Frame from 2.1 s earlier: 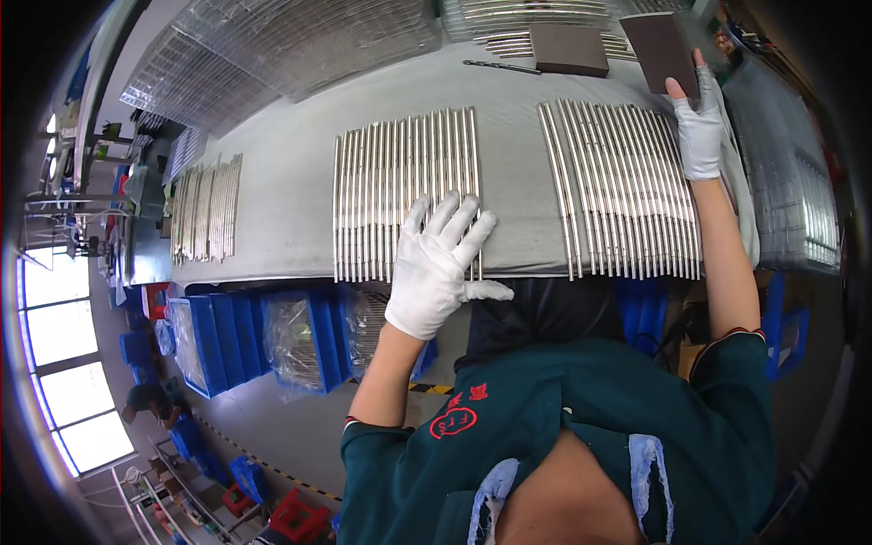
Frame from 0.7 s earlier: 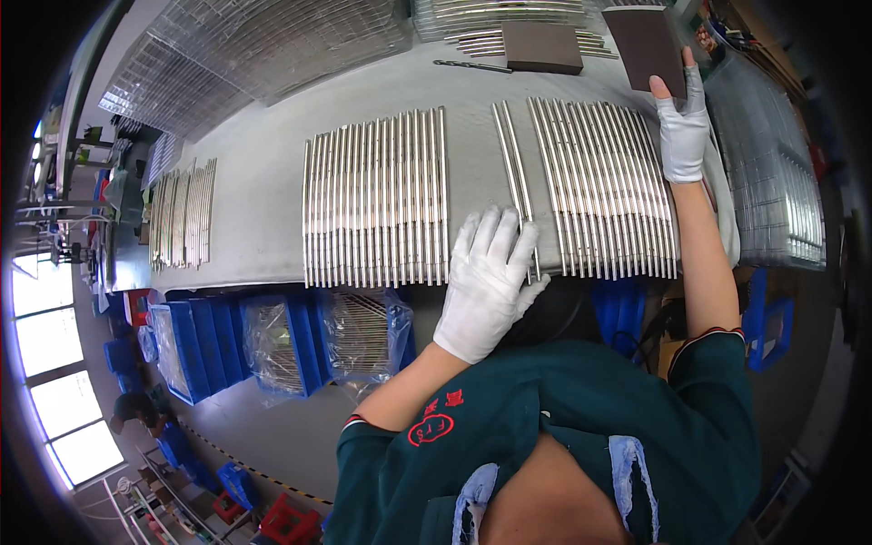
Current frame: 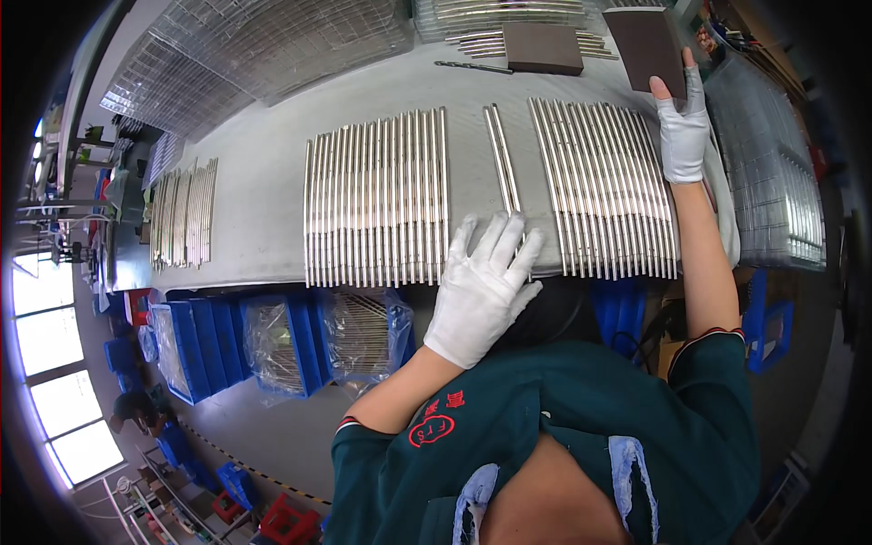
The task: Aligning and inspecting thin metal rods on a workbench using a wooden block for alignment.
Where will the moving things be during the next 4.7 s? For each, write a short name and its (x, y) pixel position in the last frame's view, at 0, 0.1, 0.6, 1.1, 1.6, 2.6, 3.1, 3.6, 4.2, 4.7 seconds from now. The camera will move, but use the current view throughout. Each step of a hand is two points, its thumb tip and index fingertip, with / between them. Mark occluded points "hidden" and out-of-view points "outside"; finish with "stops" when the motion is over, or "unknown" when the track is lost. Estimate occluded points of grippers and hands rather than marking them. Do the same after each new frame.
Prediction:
brown sanding block: (646, 49) (646, 50) (645, 50) (639, 50) (555, 114) (608, 69) (667, 54) (660, 55) stops
pair of thin metal rods: (507, 188) (505, 187) (506, 188) (508, 188) (510, 188) (511, 192) (508, 191) (461, 196) (461, 184) (457, 184)
left hand: (532, 287)/(536, 232) (530, 288)/(533, 231) (531, 287)/(535, 230) (531, 274)/(533, 224) (528, 279)/(532, 231) (535, 290)/(533, 247) (534, 306)/(540, 234) (488, 309)/(469, 226) (492, 292)/(479, 208) (484, 286)/(470, 222)
right hand: (651, 78)/(680, 49) (650, 78)/(679, 49) (649, 77)/(680, 49) (643, 80)/(673, 45) (584, 142)/(570, 76) (621, 108)/(609, 52) (669, 80)/(699, 55) (662, 83)/(692, 55) stops

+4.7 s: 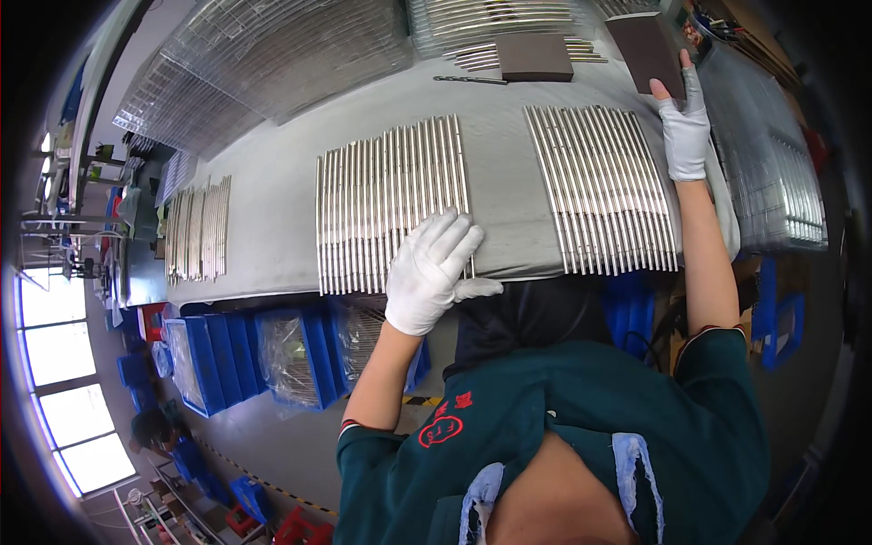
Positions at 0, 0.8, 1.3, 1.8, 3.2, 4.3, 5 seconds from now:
row of thin metal rods: (602, 188) (604, 187) (634, 186) stops
left hand: (492, 291)/(476, 229) (586, 301)/(603, 227) (550, 310)/(555, 235) (577, 310)/(593, 234) (573, 318)/(592, 238) (564, 308)/(572, 226) (576, 290)/(580, 221)

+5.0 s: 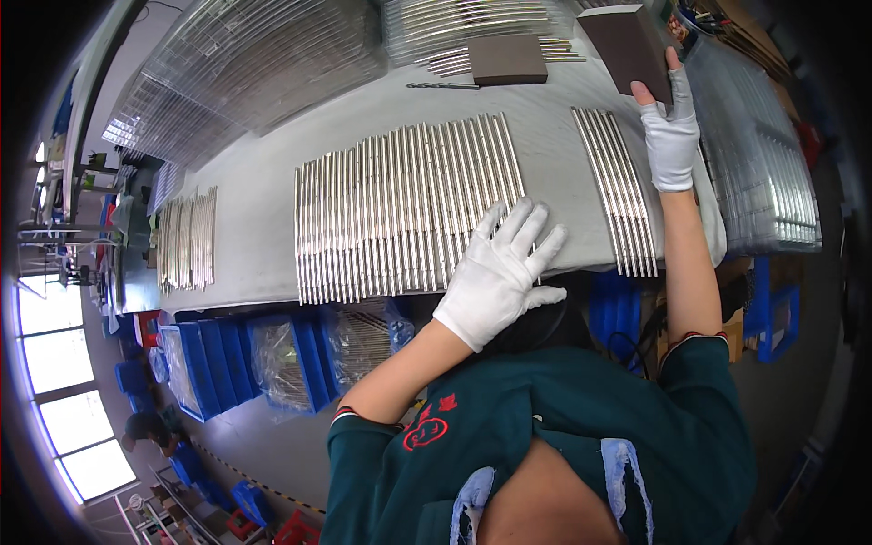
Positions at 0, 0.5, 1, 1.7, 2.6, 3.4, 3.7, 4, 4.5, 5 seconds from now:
brown sanding block: (627, 50) (624, 50) (626, 47) (642, 49) (640, 53) (642, 51) (639, 50) (640, 51) (635, 49) (571, 91)
row of thin metal rods: (617, 189) (617, 189) (617, 189) (607, 181) (597, 179) (544, 188) stops
left hand: (557, 296)/(560, 226) (500, 305)/(492, 221) (529, 297)/(528, 219) (608, 329)/(644, 244) (606, 319)/(641, 247) (583, 311)/(598, 232) (586, 309)/(594, 226) (595, 299)/(599, 221) (567, 297)/(582, 233) (565, 285)/(577, 234)
right hand: (632, 84)/(664, 50) (634, 86)/(664, 53) (631, 83)/(668, 51) (642, 86)/(685, 56) (642, 88)/(686, 59) (644, 89)/(685, 59) (643, 88)/(684, 58) (645, 88)/(683, 57) (640, 87)/(679, 56) (588, 115)/(590, 65)

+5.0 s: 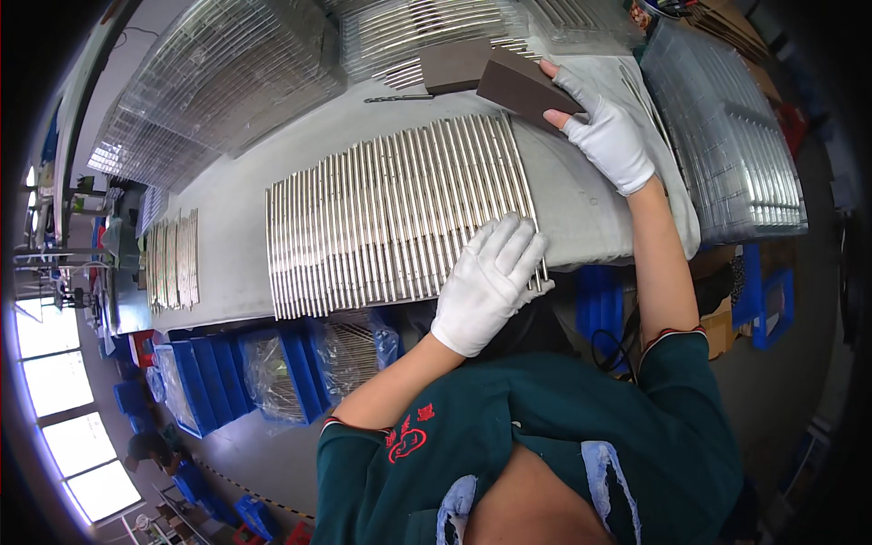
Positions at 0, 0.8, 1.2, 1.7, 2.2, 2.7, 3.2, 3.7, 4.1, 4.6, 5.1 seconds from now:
brown sanding block: (526, 90) (538, 160) (505, 159) (440, 95) (446, 68) (616, 1) (596, 12) (576, 22) (534, 26) (526, 26) (544, 24)
row of thin metal rods: (499, 193) (500, 201) (497, 202) (496, 193) (500, 186) (521, 174) (514, 177) (527, 178) (519, 178) (524, 179) (534, 183)
left hand: (534, 286)/(541, 235) (549, 295)/(548, 244) (549, 294)/(547, 242) (559, 306)/(556, 239) (553, 299)/(548, 219) (566, 309)/(559, 212) (547, 328)/(545, 230) (567, 337)/(591, 255) (549, 338)/(574, 258) (565, 330)/(591, 252) (483, 320)/(464, 227)
right hand: (546, 113)/(543, 61) (572, 173)/(538, 134) (546, 172)/(514, 125) (458, 106)/(445, 60) (470, 84)/(470, 37) (620, 16)/(628, 2) (602, 14)/(615, 0) (582, 13)/outside (548, 19)/(545, 1) (540, 29)/(539, 18) (556, 17)/(564, 6)

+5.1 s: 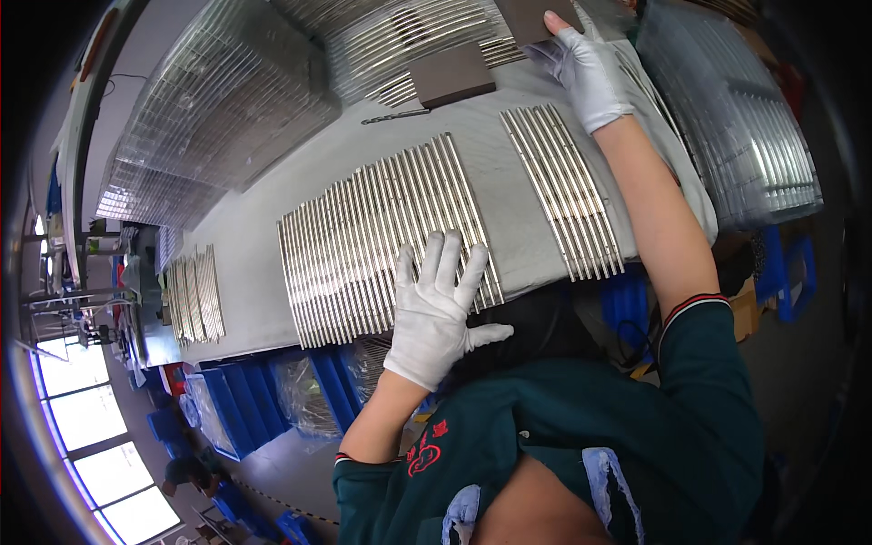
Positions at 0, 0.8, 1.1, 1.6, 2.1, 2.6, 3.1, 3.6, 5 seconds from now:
brown sanding block: (537, 18) (559, 14) (555, 12) (551, 8) (541, 11) (541, 14) (531, 14) (478, 68) (478, 80)
row of thin metal rods: (565, 191) (565, 191) (565, 191) (565, 191) (565, 191) (565, 191) (565, 191) (565, 191) (555, 209)
left hand: (507, 332)/(480, 241) (533, 337)/(524, 249) (524, 336)/(513, 250) (508, 327)/(474, 240) (520, 332)/(490, 239) (508, 334)/(475, 246) (525, 331)/(491, 235) (493, 200)/(443, 156) (524, 127)/(507, 113)
right hand: (548, 10)/outside (568, 17)/(559, 14) (565, 18)/(556, 14) (566, 18)/(555, 17) (562, 25)/(551, 21) (555, 26)/(556, 14) (550, 28)/(549, 17) (504, 55)/(487, 35) (504, 62)/(486, 56)

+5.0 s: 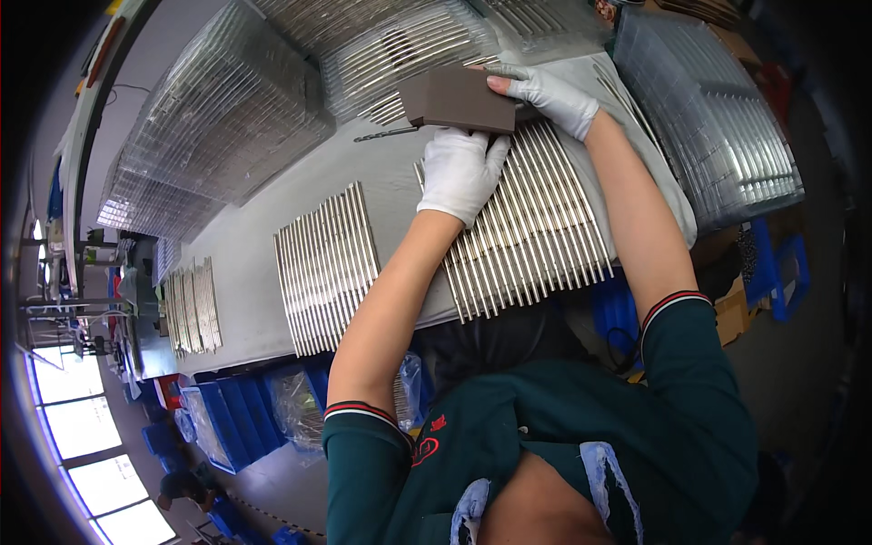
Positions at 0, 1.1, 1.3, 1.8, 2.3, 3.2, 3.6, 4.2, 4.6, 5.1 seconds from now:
brown sanding block: (461, 99) (521, 39) (523, 39) (524, 39) (508, 46) (361, 158) (480, 66) (365, 158) (353, 157) (327, 172)
row of thin metal rods: (327, 268) (327, 268) (327, 268) (327, 268) (327, 268) (327, 268) (340, 271) (378, 259) stops
left hand: (505, 143)/(489, 130) (463, 329)/(416, 258) (498, 340)/(460, 258) (454, 342)/(400, 269) (499, 337)/(457, 256) (493, 330)/(438, 250) (313, 254)/(286, 250) (358, 241)/(325, 236) (378, 282)/(336, 261) (466, 331)/(431, 262)
right hand: (484, 82)/(469, 76) (551, 39)/(521, 38) (555, 41)/(524, 42) (562, 42)/(526, 43) (549, 45)/(508, 42) (368, 137)/(366, 124) (515, 64)/(490, 58) (399, 124)/(371, 154) (376, 119)/(362, 142) (327, 144)/(325, 157)

